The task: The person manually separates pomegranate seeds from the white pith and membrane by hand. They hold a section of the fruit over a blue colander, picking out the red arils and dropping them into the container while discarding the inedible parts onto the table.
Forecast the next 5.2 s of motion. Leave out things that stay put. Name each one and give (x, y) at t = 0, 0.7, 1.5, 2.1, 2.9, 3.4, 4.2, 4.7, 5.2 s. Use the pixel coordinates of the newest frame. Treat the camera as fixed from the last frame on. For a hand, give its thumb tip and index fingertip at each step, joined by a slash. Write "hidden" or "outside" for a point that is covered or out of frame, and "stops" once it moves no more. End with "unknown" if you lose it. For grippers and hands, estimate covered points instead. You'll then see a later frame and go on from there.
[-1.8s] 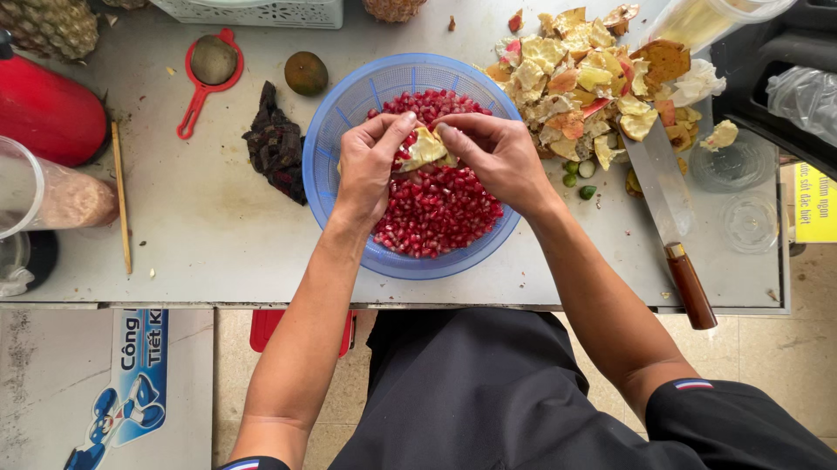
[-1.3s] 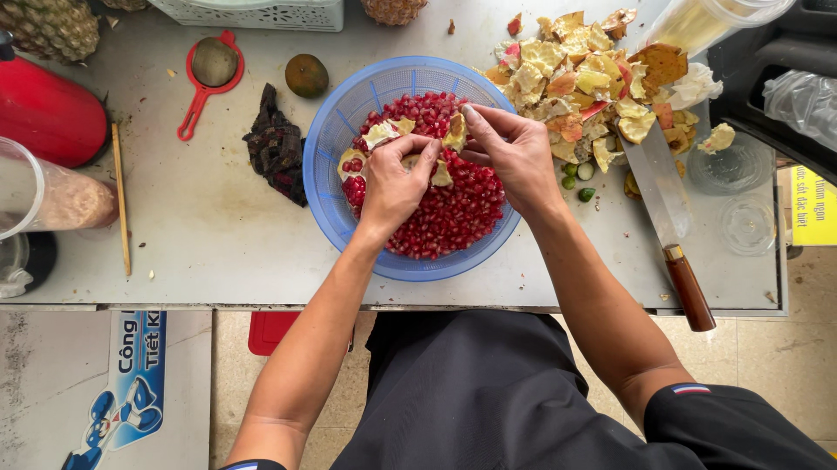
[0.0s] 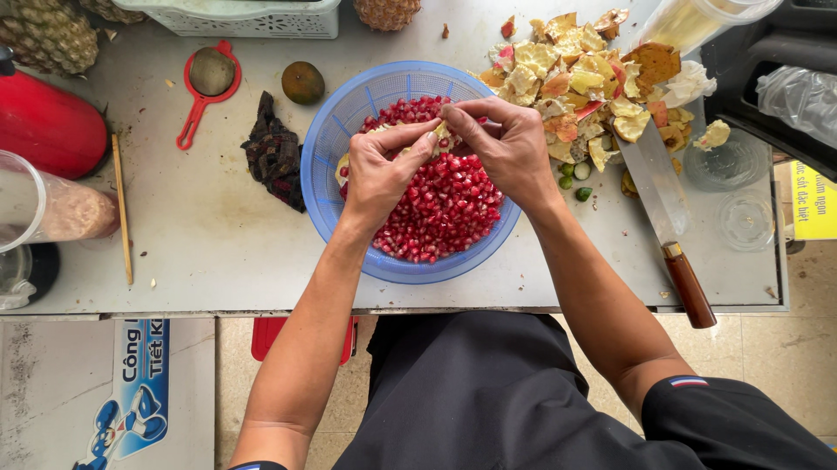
small pale pomegranate pith section: (439, 129) (441, 117) (434, 109) (429, 121) (443, 118) (440, 114) (437, 118) (437, 118) (434, 108)
left hand: (432, 138)/(436, 117) (436, 137)/(433, 110) (420, 122)/(423, 101) (410, 111)/(429, 106) (430, 124)/(436, 100) (421, 119)/(430, 98) (421, 125)/(427, 105) (433, 131)/(430, 105) (424, 120)/(423, 98)
right hand: (454, 116)/(446, 112) (457, 112)/(449, 101) (456, 116)/(454, 90) (449, 117)/(445, 104) (481, 95)/(462, 110) (463, 111)/(458, 140) (468, 101)/(461, 122) (459, 111)/(455, 111) (466, 107)/(456, 100)

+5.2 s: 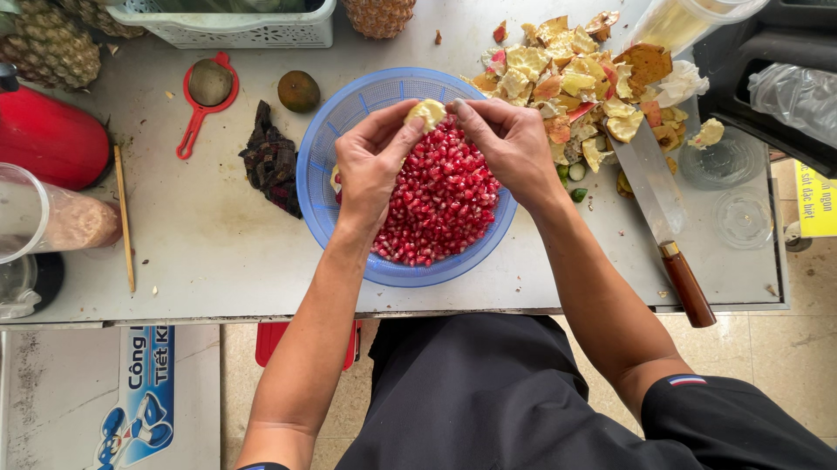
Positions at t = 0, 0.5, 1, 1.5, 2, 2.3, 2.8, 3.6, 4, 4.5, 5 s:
pomegranate chunk with red seeds: hidden (378, 161) (376, 163) (384, 130) (387, 129) (373, 144) (391, 158) (404, 119) (397, 115) (402, 121) (404, 129)
broad yellow pomegranate rind piece: hidden hidden hidden hidden (409, 117) (403, 125) (468, 107) hidden hidden hidden hidden
left hand: (416, 125)/(416, 104) (388, 180)/(366, 132) (384, 193)/(354, 154) (358, 126)/(380, 138) (348, 100)/(379, 126) (344, 101)/(373, 130) (392, 112)/(404, 136) (394, 103)/(405, 88) (369, 88)/(397, 112) (374, 88)/(400, 114) (401, 94)/(413, 114)
right hand: (458, 112)/(449, 105) (552, 74)/(561, 49) (403, 149)/(408, 142) (402, 114)/(405, 112) (405, 115)/(393, 130) (418, 118)/(404, 133) (479, 94)/(478, 123) (431, 121)/(422, 109) (406, 123)/(410, 109) (425, 103)/(417, 116) (438, 109)/(441, 104)

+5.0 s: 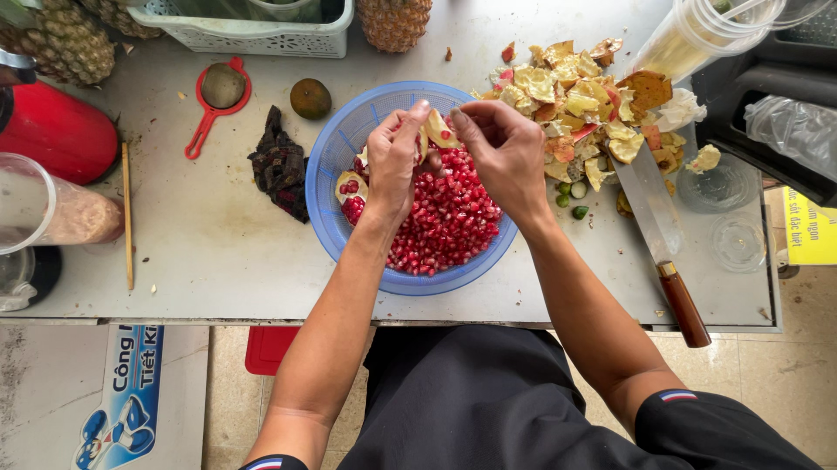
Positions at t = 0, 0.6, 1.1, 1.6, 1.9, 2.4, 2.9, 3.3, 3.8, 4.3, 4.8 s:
pomegranate chunk with red seeds: (420, 138) (411, 137) (406, 144) (435, 138) (424, 125) (419, 129) (437, 136) (422, 130) (418, 129) (402, 127) (399, 130)
curved pomegranate rind piece: (441, 128) (428, 128) (483, 106) hidden hidden hidden hidden hidden hidden hidden hidden
left hand: (419, 104)/(428, 124) (401, 98)/(416, 121) (387, 103)/(406, 131) (415, 98)/(414, 69) (394, 99)/(425, 113) (388, 100)/(425, 127) (413, 108)/(440, 121) (442, 129)/(434, 110) (437, 127)/(428, 104) (425, 122)/(413, 100) (423, 131)/(415, 102)
right hand: (455, 121)/(456, 117) (455, 132)/(448, 125) (484, 117)/(483, 108) (455, 144)/(445, 124) (442, 140)/(439, 119) (435, 131)/(434, 124) (469, 118)/(449, 123) (457, 123)/(450, 116) (467, 117)/(455, 116) (445, 129)/(444, 114) (452, 135)/(444, 126)

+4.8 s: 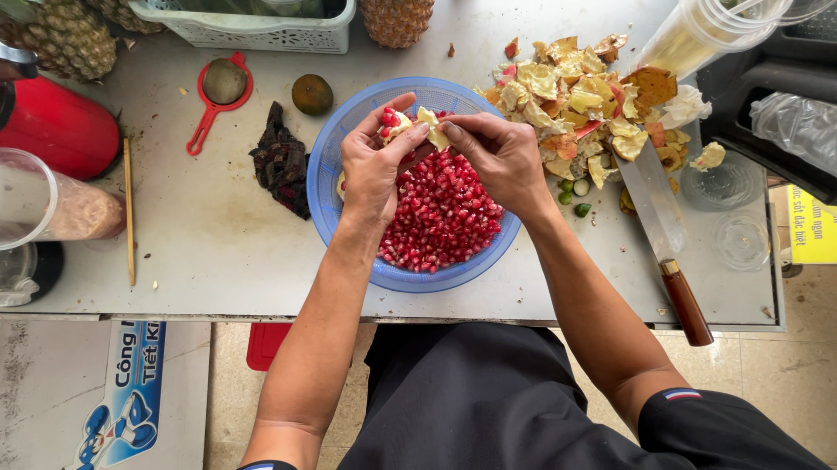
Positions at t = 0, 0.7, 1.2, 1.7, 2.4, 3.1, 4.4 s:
pomegranate chunk with red seeds: (396, 125) (379, 134) (379, 128) (414, 131) (421, 116) (399, 120) (397, 121)
thin pale pomegranate membrane: (433, 128) (409, 141) (411, 134) (449, 139) (469, 119) hidden hidden
left hand: (421, 126)/(412, 97) (403, 138)/(395, 113) (403, 131)/(397, 108) (440, 137)/(438, 116) (449, 115)/(445, 97) (429, 116)/(425, 110) (429, 115)/(433, 104)
right hand: (450, 131)/(442, 122) (438, 152)/(445, 137) (463, 118)/(458, 114) (467, 135)/(453, 119) (476, 129)/(471, 113) (455, 137)/(450, 127) (443, 104)/(443, 102)

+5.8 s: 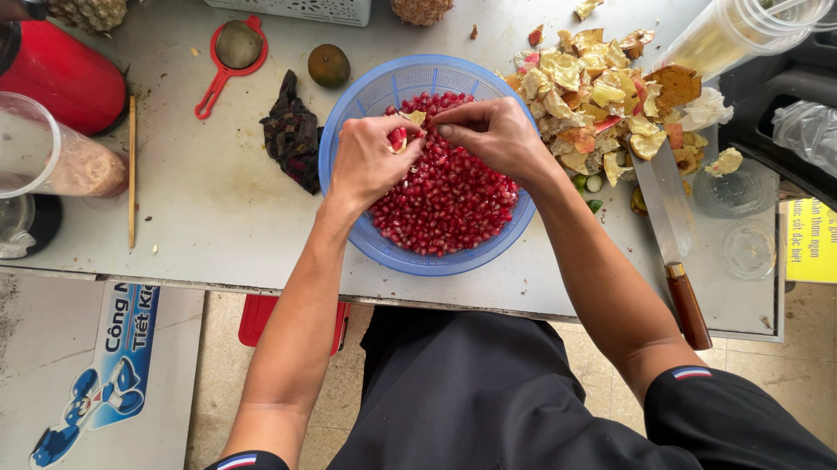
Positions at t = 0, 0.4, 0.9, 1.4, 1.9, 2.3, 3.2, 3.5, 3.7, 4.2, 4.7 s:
pomegranate chunk with red seeds: (399, 136) (407, 128) (402, 118) (405, 159) (409, 159) (407, 163) (381, 107) (424, 89) (442, 85) (416, 97) (394, 117)
left hand: (416, 142)/(417, 134) (436, 121)/(433, 110) (434, 116)/(423, 85) (412, 169)/(408, 162) (410, 171)/(399, 171) (409, 181)/(396, 172) (411, 113)/(408, 113) (447, 102)/(448, 96) (458, 100)/(461, 94) (434, 64)/(439, 82) (383, 64)/(422, 97)
right hand: (443, 131)/(437, 118) (443, 110)/(443, 110) (461, 96)/(456, 109) (454, 112)/(450, 118) (449, 121)/(450, 129) (446, 125)/(448, 131) (446, 123)/(437, 129) (483, 97)/(484, 93) (494, 106)/(496, 90) (481, 122)/(474, 111) (490, 118)/(486, 103)

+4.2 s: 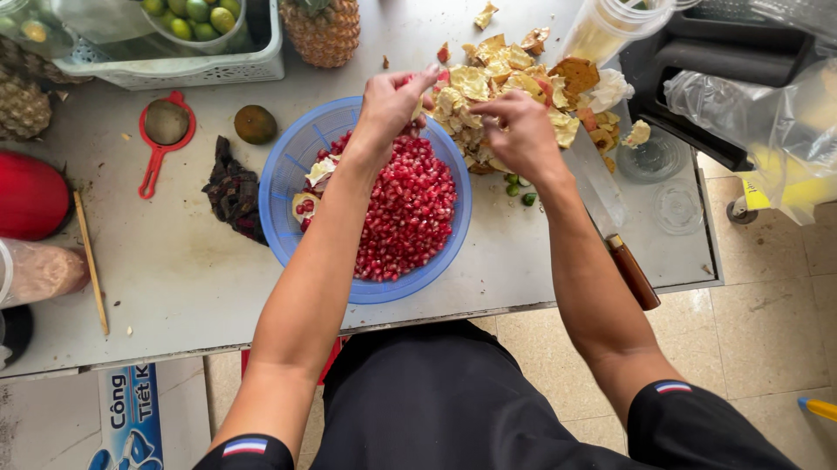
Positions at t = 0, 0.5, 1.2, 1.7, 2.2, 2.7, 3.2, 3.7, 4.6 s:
pomegranate chunk with red seeds: (420, 104) (404, 128) (431, 121) (418, 113) (416, 124) (429, 116) (431, 116) (431, 124) (421, 113)
left hand: (434, 70)/(438, 85) (388, 80)/(425, 104) (421, 122)/(427, 108) (424, 120)/(419, 96) (408, 111)/(424, 87) (427, 128)/(431, 108) (426, 127)/(430, 104) (418, 120)/(431, 110) (410, 124)/(419, 85)
right hand: (484, 117)/(474, 107) (493, 111)/(485, 98) (450, 123)/(449, 110) (434, 128)/(434, 114) (540, 84)/(553, 66) (445, 114)/(440, 118) (450, 112)/(441, 111) (452, 114)/(443, 107) (466, 112)/(445, 103)

